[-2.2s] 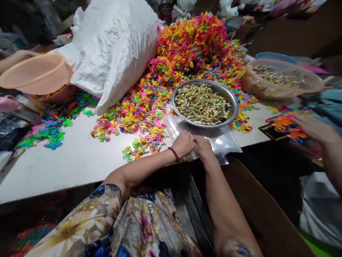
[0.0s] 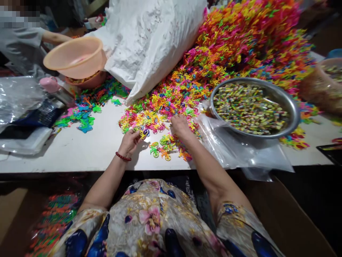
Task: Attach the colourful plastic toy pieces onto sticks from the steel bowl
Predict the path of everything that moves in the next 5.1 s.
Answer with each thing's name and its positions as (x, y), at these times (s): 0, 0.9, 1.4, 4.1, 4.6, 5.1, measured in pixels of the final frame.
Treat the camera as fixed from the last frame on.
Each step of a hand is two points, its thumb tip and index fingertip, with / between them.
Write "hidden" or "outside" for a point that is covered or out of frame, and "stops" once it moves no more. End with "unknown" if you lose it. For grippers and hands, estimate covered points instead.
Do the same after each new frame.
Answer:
yellow and blue plastic toy bicycle: (143, 133) (155, 149) (175, 158) hidden hidden hidden
right hand: (172, 125)/(171, 123) (155, 151)/(160, 150) (173, 154)/(173, 150) unknown

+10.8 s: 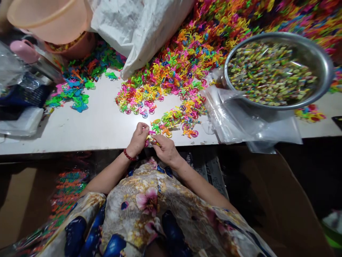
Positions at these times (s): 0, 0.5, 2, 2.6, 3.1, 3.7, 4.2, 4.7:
pink plastic toy bicycle: (150, 137) (187, 111) hidden hidden hidden hidden hidden hidden
pink, blue and green plastic toy bicycle: (144, 112) (144, 112) (150, 133) (147, 135) (145, 138) (145, 131) (139, 127) (144, 127)
small bunch of candy-filled sticks: (155, 141) (190, 121) (159, 133) (156, 136) (151, 136) (149, 129) (158, 126) (154, 132)
left hand: (151, 127)/(148, 129) (145, 117)/(146, 111) (150, 134)/(149, 124) (146, 125)/(143, 127) (148, 126)/(145, 128) (141, 119)/(146, 125) (143, 127)/(137, 124) (148, 127)/(141, 117)
right hand: (153, 143)/(146, 139) (183, 120)/(181, 113) (155, 134)/(152, 132) (153, 136)/(150, 134) (151, 139)/(146, 135) (148, 128)/(144, 125) (155, 125)/(154, 122) (152, 131)/(150, 128)

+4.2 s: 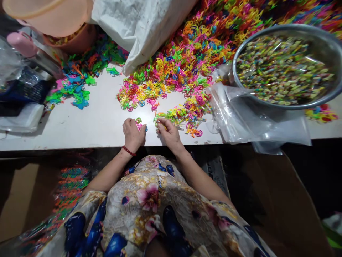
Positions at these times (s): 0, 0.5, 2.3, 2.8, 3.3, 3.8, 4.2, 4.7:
pink, blue and green plastic toy bicycle: (141, 125) (146, 125) (134, 131) (136, 132) stops
small bunch of candy-filled sticks: (161, 124) (156, 130) hidden hidden hidden hidden hidden hidden
left hand: (145, 125)/(139, 122) (150, 126)/(143, 114) (134, 125)/(134, 130) (136, 128)/(135, 130) stops
right hand: (158, 124)/(156, 120) (154, 129)/(152, 126) (131, 137)/(135, 129) (137, 139)/(141, 134) (138, 139)/(142, 134) (139, 139)/(141, 134) (138, 139)/(140, 135) (140, 138)/(143, 133)

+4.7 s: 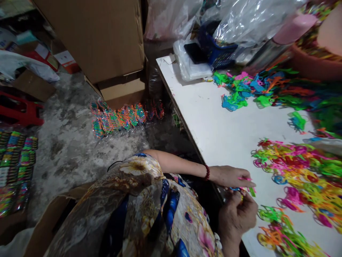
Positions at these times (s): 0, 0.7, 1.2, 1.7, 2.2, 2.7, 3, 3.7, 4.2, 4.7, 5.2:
pink, blue and green plastic toy bicycle: (244, 187) (245, 187) (245, 186) (246, 187) (240, 188) (278, 201) outside hidden hidden hidden hidden
magenta plastic toy bicycle: hidden hidden hidden hidden hidden hidden hidden (315, 202) (306, 191) (314, 201) (320, 199)
left hand: (257, 189)/(247, 187) (256, 190)/(247, 186) (256, 190)/(246, 185) (256, 190)/(246, 186) (250, 186)/(242, 186) (293, 206)/(275, 199) outside (314, 209)/(311, 204) (330, 185)/(304, 177) outside/(315, 188) (340, 206)/(324, 190)
right hand: (235, 192)/(239, 190) (235, 193)/(238, 190) (236, 192)/(239, 191) (238, 192)/(238, 190) (236, 195)/(230, 187) (274, 252)/(275, 239) outside outside outside unknown

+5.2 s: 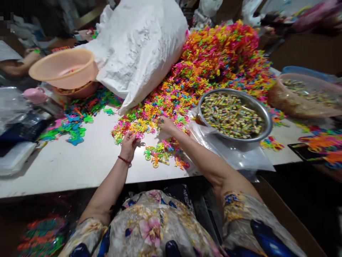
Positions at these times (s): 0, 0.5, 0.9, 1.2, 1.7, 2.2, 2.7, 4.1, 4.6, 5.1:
magenta plastic toy bicycle: (136, 137) (134, 138) (134, 142) (136, 155) (135, 159) (143, 168) (145, 169) hidden hidden hidden
yellow and green plastic toy bicycle: hidden hidden hidden hidden hidden hidden hidden (120, 136) (128, 144) (142, 153)
handful of candy-filled sticks: (160, 121) (157, 122) (152, 142) (146, 157) (149, 165) (153, 168) (153, 173) (154, 169) (151, 164) (149, 161)
left hand: (137, 135)/(134, 132) (137, 136)/(132, 134) (136, 143)/(133, 140) (131, 150)/(135, 153) (135, 154)/(134, 157) (143, 160)/(142, 161) (146, 160)/(144, 162) (122, 139)/(118, 142) (130, 147)/(125, 142) (141, 153)/(138, 151)
right hand: (160, 125)/(158, 124) (155, 124)/(154, 120) (147, 143)/(146, 141) (143, 158)/(140, 152) (144, 166)/(142, 161) (146, 167)/(146, 171) (149, 171)/(145, 171) (150, 168)/(146, 167) (147, 165)/(147, 167) (143, 161)/(148, 166)

